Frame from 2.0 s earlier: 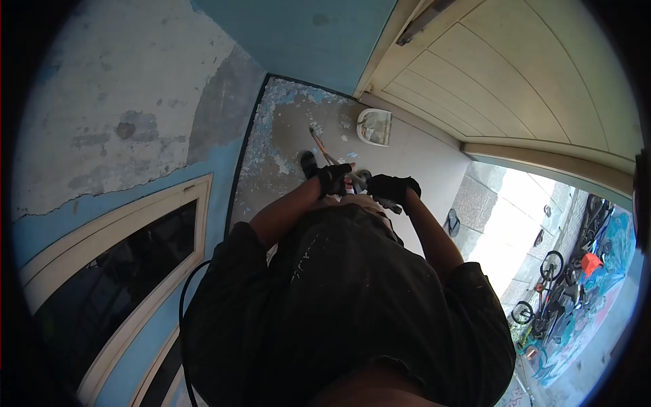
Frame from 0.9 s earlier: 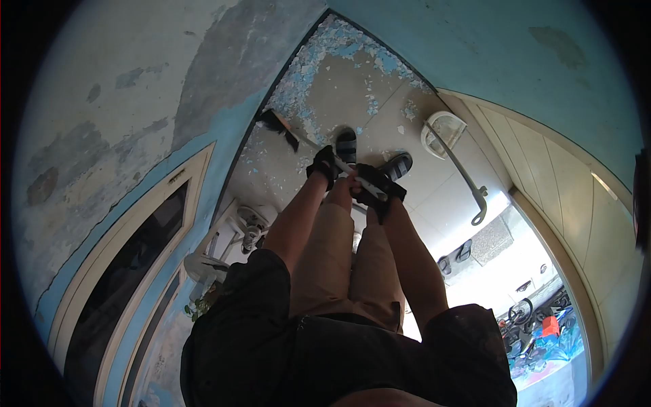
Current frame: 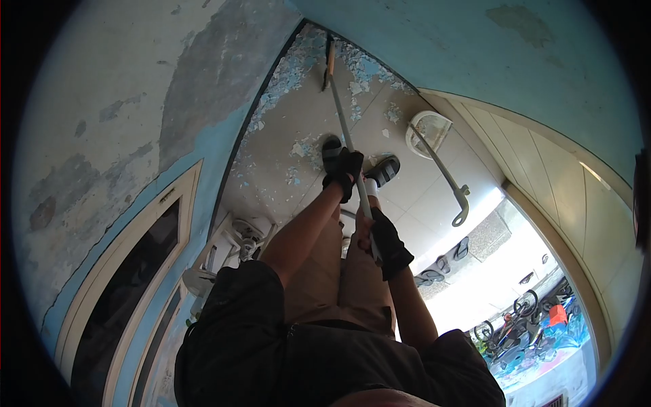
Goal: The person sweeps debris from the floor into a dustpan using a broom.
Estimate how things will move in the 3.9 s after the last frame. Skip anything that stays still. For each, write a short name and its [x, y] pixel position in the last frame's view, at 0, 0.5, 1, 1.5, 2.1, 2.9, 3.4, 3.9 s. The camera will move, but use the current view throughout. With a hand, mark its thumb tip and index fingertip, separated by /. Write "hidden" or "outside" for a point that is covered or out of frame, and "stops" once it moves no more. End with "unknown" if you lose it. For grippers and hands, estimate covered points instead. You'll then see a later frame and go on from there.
long-handled broom with black bristles: [338, 104] [367, 122] [340, 111] [343, 122] [349, 162] [362, 165] [389, 185] [397, 191]
white long-handled dustpan: [428, 135] [428, 135] [428, 135] [428, 135] [432, 127] [422, 160] [441, 150] [430, 151]
left hand: [361, 154]/[360, 163] [377, 173]/[373, 177] [351, 141]/[348, 139] [357, 177]/[356, 184] [346, 200]/[350, 199] [346, 198]/[347, 194] [367, 211]/[367, 204] [373, 215]/[373, 209]
right hand: [368, 218]/[365, 216] [372, 229]/[370, 214] [368, 199]/[360, 193] [424, 223]/[396, 208] [480, 193]/[461, 178] [466, 274]/[463, 274] [496, 272]/[492, 263] [503, 267]/[499, 261]

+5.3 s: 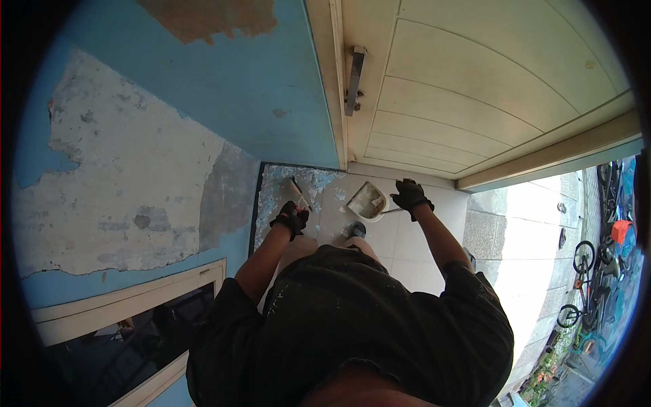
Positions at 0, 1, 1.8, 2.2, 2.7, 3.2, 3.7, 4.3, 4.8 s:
long-handled broom with black bristles: [301, 199] [270, 201] [280, 201] [273, 195] [290, 198] [278, 197] [294, 218] [317, 206] [322, 207]
left hand: [296, 203]/[295, 206] [274, 229]/[276, 222] [290, 218]/[295, 224] [286, 213]/[285, 215] [306, 229]/[305, 233] [293, 217]/[293, 223] [313, 242]/[313, 245] [325, 228]/[325, 234] [393, 212]/[393, 191]
right hand: [393, 197]/[398, 185] [271, 216]/[275, 217] [286, 237]/[287, 240] [285, 228]/[283, 231] [298, 246]/[298, 244] [288, 230]/[287, 229] [314, 254]/[315, 253] [322, 239]/[320, 236] [315, 243]/[316, 243]

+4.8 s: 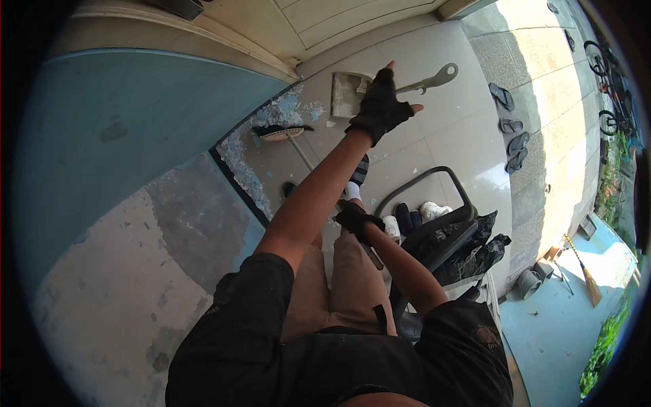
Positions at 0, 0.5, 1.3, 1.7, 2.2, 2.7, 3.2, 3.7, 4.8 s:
long-handled broom with black bristles: [302, 156] [364, 185] [470, 94] [434, 74] [498, 96] [450, 98] [405, 94] [403, 87] [440, 91]
white long-handled dustpan: [351, 95] [355, 89] [354, 76] [356, 83] [341, 90] [341, 88] [337, 91] [326, 99] [326, 98]
left hand: [413, 103]/[390, 68] [416, 82]/[410, 78] [355, 46]/[344, 55] [351, 72]/[348, 86] [329, 84]/[327, 96] [336, 78]/[333, 94] [324, 78]/[321, 92] [321, 78]/[317, 93] [320, 87]/[317, 101]
right hand: [330, 208]/[332, 205] [395, 256]/[394, 239] [460, 111]/[462, 113] [438, 131]/[439, 119] [499, 145]/[502, 138] [447, 146]/[448, 140] [444, 170]/[442, 152] [425, 139]/[425, 129] [445, 157]/[447, 144]

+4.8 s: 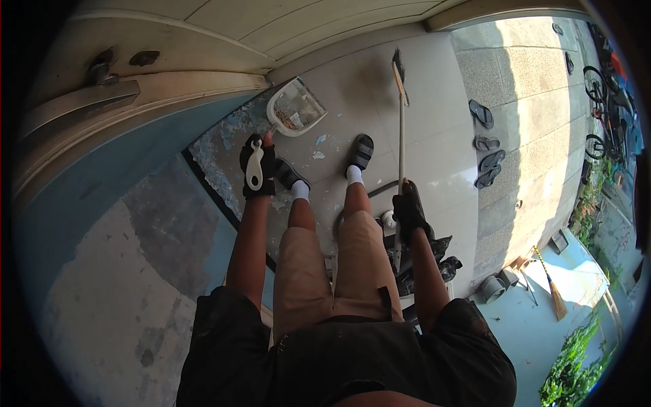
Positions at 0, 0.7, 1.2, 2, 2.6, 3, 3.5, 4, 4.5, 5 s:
long-handled broom with black bristles: [402, 127] [368, 124] [336, 136] [316, 110] [325, 106] [360, 133] [332, 154] [453, 137] [515, 152] [528, 112]
white long-handled dustpan: [295, 108] [282, 121] [277, 122] [270, 129] [271, 128] [271, 127] [277, 129] [341, 114] [423, 102] [445, 87]
left hand: [270, 134]/[267, 146] [247, 152]/[247, 166] [248, 149]/[246, 163] [244, 158]/[244, 170] [248, 157]/[247, 170] [248, 158]/[248, 170] [254, 155]/[252, 167] [296, 138]/[288, 153] [356, 98]/[343, 113] [395, 71]/[373, 83]
right hand: [394, 198]/[400, 182] [371, 186]/[375, 169] [369, 213]/[369, 196] [352, 179]/[349, 165] [363, 174]/[359, 156] [403, 209]/[399, 182] [371, 204]/[367, 191] [443, 199]/[448, 184] [509, 214]/[508, 196] [532, 180]/[533, 180]

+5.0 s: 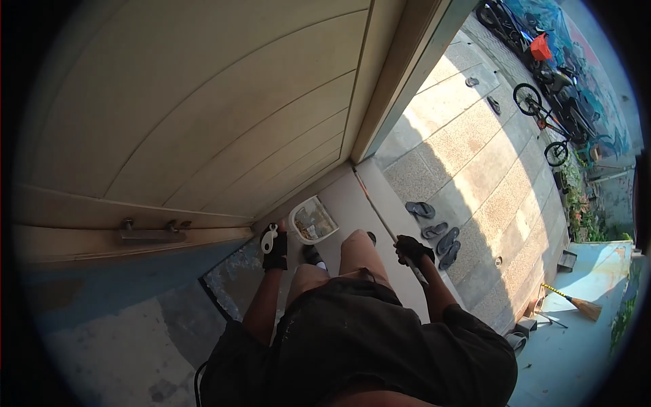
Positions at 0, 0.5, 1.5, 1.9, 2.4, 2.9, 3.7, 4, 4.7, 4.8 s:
long-handled broom with black bristles: [373, 207] [393, 192] [432, 166] [436, 147] [452, 134] [468, 124] [461, 114] [460, 120] stops
white long-handled dustpan: [312, 221] [326, 215] [391, 217] [413, 208] [450, 192] [478, 184] [472, 152] [468, 152] [464, 148] [461, 148]
left hand: [283, 224]/[279, 230] [300, 232]/[299, 238] [377, 251]/[377, 255] [412, 241]/[414, 244] [461, 224]/[462, 225] [492, 207]/[490, 207] [496, 167]/[496, 165] [496, 167]/[495, 165] [490, 173]/[490, 173] [488, 175]/[489, 174]
right hand: [396, 244]/[398, 244] [421, 200]/[426, 202] [453, 157]/[454, 160] [448, 133]/[451, 134] [462, 119]/[462, 120] [477, 108]/[478, 108] [459, 103]/[459, 102] [468, 101]/[469, 101] [482, 107]/[474, 109] [485, 108]/[477, 111]

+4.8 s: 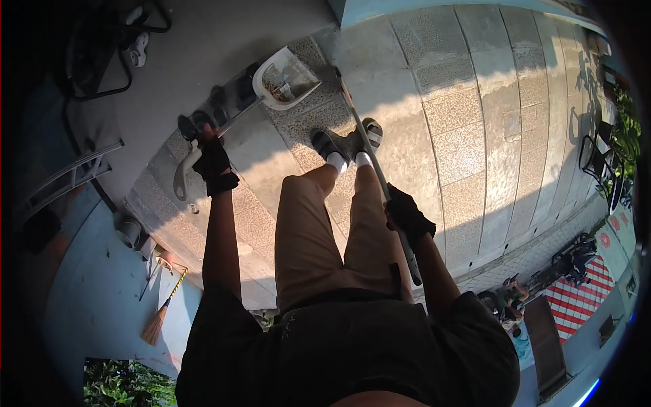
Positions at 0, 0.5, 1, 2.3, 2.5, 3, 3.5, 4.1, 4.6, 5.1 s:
long-handled broom with black bristles: [363, 134] [330, 84] [326, 90] [304, 83] [285, 89] [287, 88] [301, 78] [313, 78] [316, 82] [306, 80]
white long-handled dustpan: [285, 79] [274, 44] [296, 43] [285, 9] [289, 4] [296, 21] [294, 21] [295, 27] [298, 26] [291, 25]
left hand: [208, 126]/[213, 134] [192, 67]/[194, 77] [198, 29]/[198, 40] outside outside outside outside/[197, 1] outside/[201, 5] stops
right hand: [386, 205]/[385, 188] [328, 172]/[333, 157] [313, 154]/[319, 139] [282, 139]/[286, 128] [277, 134]/[281, 125] [279, 136]/[280, 127] [287, 123]/[292, 114] [295, 117]/[298, 110] [288, 123]/[296, 116] [285, 125]/[288, 118]

